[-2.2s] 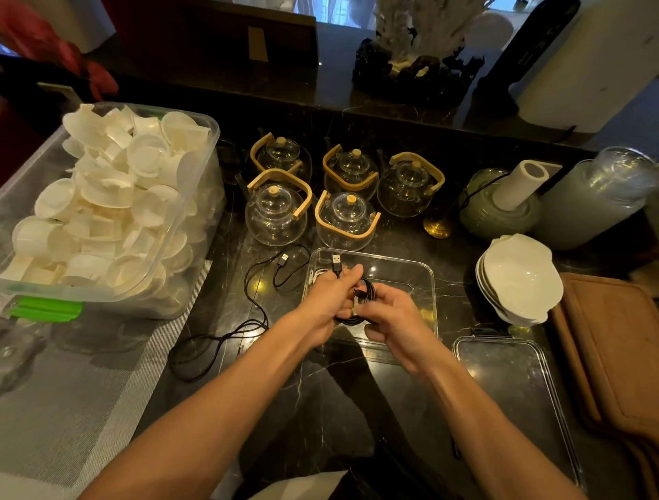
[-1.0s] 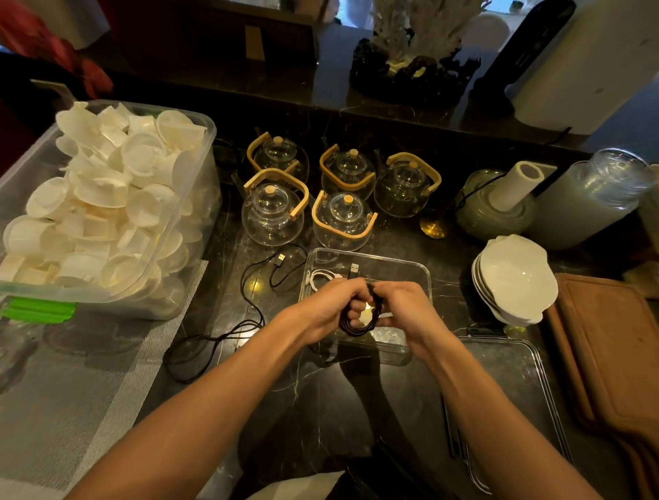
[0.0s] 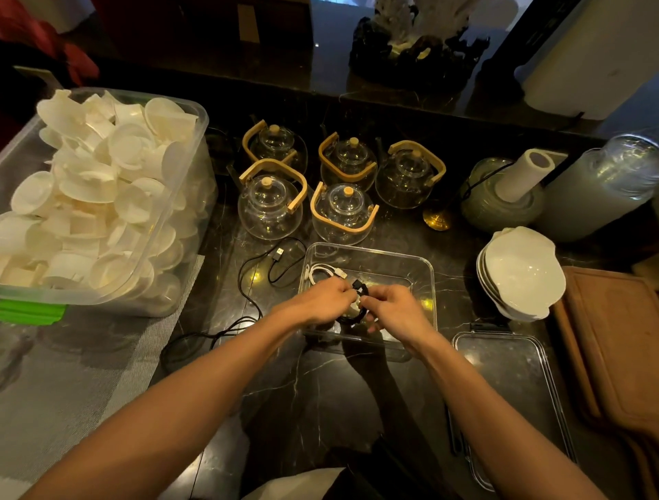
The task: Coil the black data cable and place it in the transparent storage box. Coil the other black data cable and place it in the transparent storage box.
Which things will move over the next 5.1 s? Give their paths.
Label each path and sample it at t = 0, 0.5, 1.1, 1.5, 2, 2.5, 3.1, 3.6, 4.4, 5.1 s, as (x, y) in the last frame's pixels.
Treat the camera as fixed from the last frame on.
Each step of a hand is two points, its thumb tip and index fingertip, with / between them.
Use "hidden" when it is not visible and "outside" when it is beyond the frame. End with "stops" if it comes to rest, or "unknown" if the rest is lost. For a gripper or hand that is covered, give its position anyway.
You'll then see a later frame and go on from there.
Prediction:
black data cable: (355, 305) (368, 291) (368, 289) (361, 288) stops
black data cable: (241, 320) (241, 320) (241, 320) (241, 320) (241, 320) (236, 333) (241, 335) (251, 343) (300, 367) (360, 363)
left hand: (354, 290)/(352, 306) (373, 275)/(364, 271) (354, 285)/(359, 276) (346, 267)/(352, 258) (288, 280)/(292, 278) (243, 346)/(242, 321) (251, 343)/(256, 339) (225, 279)/(241, 275) (342, 275)/(348, 293) (362, 264)/(369, 236)
right hand: (364, 299)/(354, 301) (381, 288)/(373, 292) (376, 285)/(382, 286) (381, 292)/(393, 286) (333, 293)/(330, 302) (261, 339)/(260, 325) (257, 316)/(250, 333) (275, 346)/(281, 369) (349, 260)/(326, 284) (379, 261)/(372, 276)

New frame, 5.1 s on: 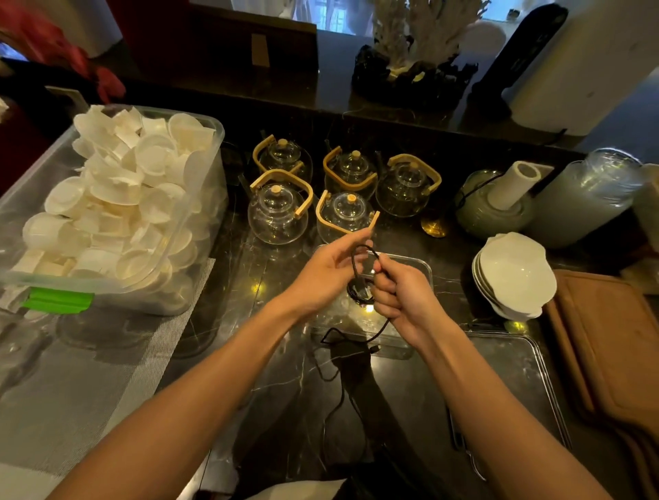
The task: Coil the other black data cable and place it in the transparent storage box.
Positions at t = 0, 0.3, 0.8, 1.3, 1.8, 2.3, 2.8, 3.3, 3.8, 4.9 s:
black data cable: (366, 338) (377, 350) (364, 348) (355, 348) (366, 327) (366, 322) (376, 302) (360, 298) (351, 290) (354, 298)
left hand: (365, 258)/(372, 234) (365, 234)/(380, 233) (357, 248)/(385, 244) (370, 272)/(407, 301) (359, 249)/(394, 264) (380, 255)/(416, 267) (378, 276)/(386, 316) (359, 251)/(377, 257) (360, 251)/(390, 257) (363, 260)/(382, 271)
right hand: (381, 257)/(374, 270) (375, 273)/(372, 292) (354, 314)/(361, 337) (381, 265)/(391, 282) (363, 301)/(361, 330) (378, 307)/(375, 316) (376, 279)/(389, 301) (368, 295)/(350, 311) (356, 320)/(383, 354) (359, 323)/(378, 361)

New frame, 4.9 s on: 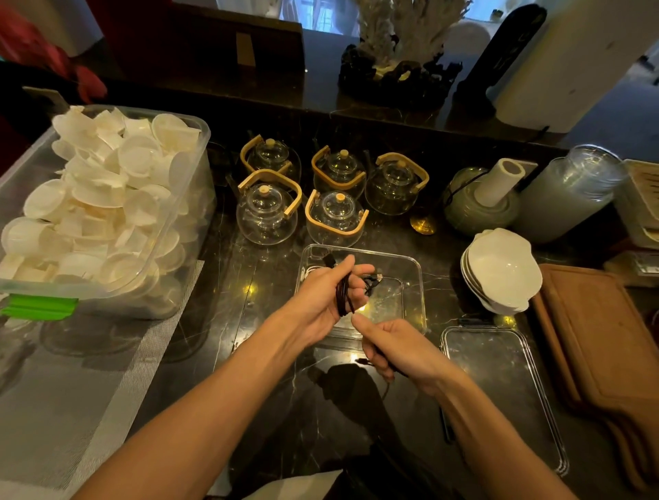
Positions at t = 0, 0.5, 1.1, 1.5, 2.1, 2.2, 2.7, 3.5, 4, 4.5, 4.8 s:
black data cable: (343, 296) (342, 305) (343, 299) (341, 295) (352, 310) (354, 311) (355, 304) (343, 301) (357, 309) stops
left hand: (353, 258)/(372, 269) (363, 273)/(384, 288) (351, 268)/(373, 283) (345, 260)/(369, 265) (360, 282)/(375, 304) (363, 284)/(367, 306) (365, 283)/(375, 320) (350, 266)/(346, 288) (349, 280)/(340, 306) (359, 272)/(337, 296) (354, 270)/(335, 293)
right hand: (350, 321)/(369, 358) (359, 318)/(388, 332) (362, 293)/(357, 313) (345, 326)/(368, 364) (370, 311)/(409, 318) (370, 304)/(403, 311) (376, 276)/(379, 301) (346, 314)/(338, 303) (403, 253)/(386, 255) (394, 271)/(376, 278) (376, 288)/(364, 290)

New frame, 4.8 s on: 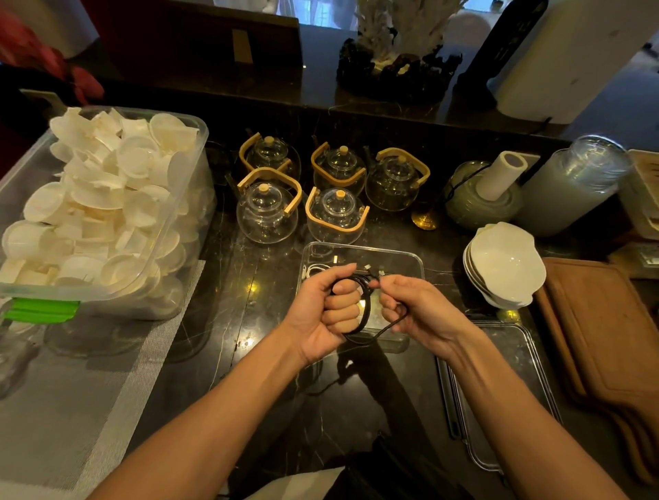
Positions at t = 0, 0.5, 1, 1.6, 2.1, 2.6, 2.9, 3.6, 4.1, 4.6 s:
left hand: (355, 267)/(336, 291) (355, 266)/(334, 284) (358, 270)/(351, 290) (356, 276)/(349, 294) (350, 264)/(342, 284) (353, 273)/(360, 285) (356, 286)/(360, 293) (359, 280)/(359, 286) (369, 292)/(372, 298) (357, 280)/(358, 288)
right hand: (377, 285)/(366, 287) (367, 305)/(354, 304) (344, 307)/(346, 304) (372, 278)/(370, 273) (409, 267)/(398, 267) (371, 295)/(362, 296) (352, 308)/(354, 307) (370, 292)/(363, 274) (395, 270)/(379, 277) (373, 312)/(378, 315)

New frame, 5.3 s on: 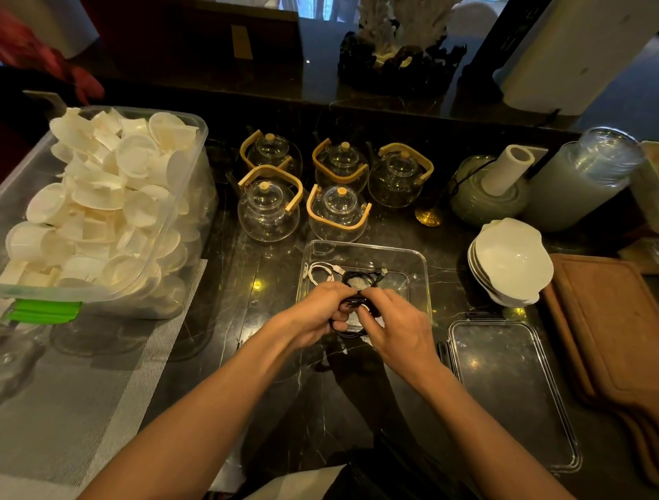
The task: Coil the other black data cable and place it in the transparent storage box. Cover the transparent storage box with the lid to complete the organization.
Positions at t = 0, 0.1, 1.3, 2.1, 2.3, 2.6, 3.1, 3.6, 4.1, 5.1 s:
black data cable: (354, 313) (354, 314) (358, 299) (335, 313) stops
transparent lid with black clips: (511, 393) (511, 393) (511, 393) (511, 393) (511, 393) (511, 393) (511, 393) (511, 393) (500, 389) (541, 383)
left hand: (355, 290)/(357, 296) (357, 292)/(365, 300) (364, 283)/(361, 292) (333, 299)/(342, 288) (330, 293)/(333, 288) (324, 292)/(331, 285) (335, 267)/(342, 264) (442, 309)/(437, 311) (485, 369)/(463, 367) (530, 341)/(529, 348)
right hand: (360, 307)/(362, 295) (360, 306)/(359, 293) (365, 284)/(369, 290) (350, 311)/(354, 313) (349, 309)/(352, 313) (353, 313)/(350, 317) (361, 294)/(360, 303) (479, 306)/(473, 310) (517, 400)/(523, 388) (558, 484)/(559, 423)

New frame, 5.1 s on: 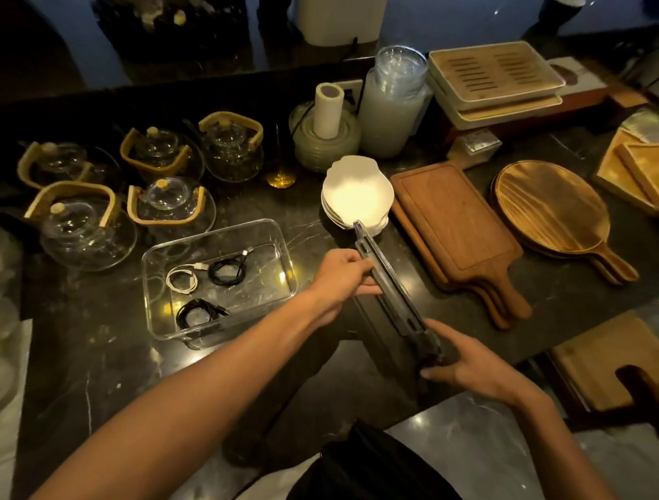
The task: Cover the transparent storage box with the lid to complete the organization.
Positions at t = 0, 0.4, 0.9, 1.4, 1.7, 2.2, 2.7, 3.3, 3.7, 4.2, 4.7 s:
transparent lid with black clips: (396, 294) (387, 260) (281, 244) (218, 271) (220, 272) (220, 274) (227, 274) (231, 276) (255, 278) (257, 278) (257, 273)
transparent storage box: (219, 281) (219, 281) (219, 281) (219, 281) (219, 281) (219, 281) (223, 279) (228, 280) (252, 283) (255, 285) (254, 279)
left hand: (370, 264)/(374, 270) (347, 225)/(354, 226) (188, 229)/(159, 225) (134, 273)/(130, 298) (135, 272)/(139, 294) (132, 273)/(151, 284) (138, 276)/(140, 273) (144, 280)/(166, 288) (190, 278)/(183, 260) (244, 254)/(234, 228) (242, 246)/(234, 225)
right hand: (425, 370)/(414, 321) (439, 292)/(434, 291) (354, 220)/(342, 236) (274, 227)/(281, 246) (275, 227)/(282, 244) (282, 228)/(285, 240) (290, 229)/(292, 239) (288, 245)/(291, 253) (292, 287)/(319, 257) (291, 323)/(316, 267) (292, 315)/(310, 264)

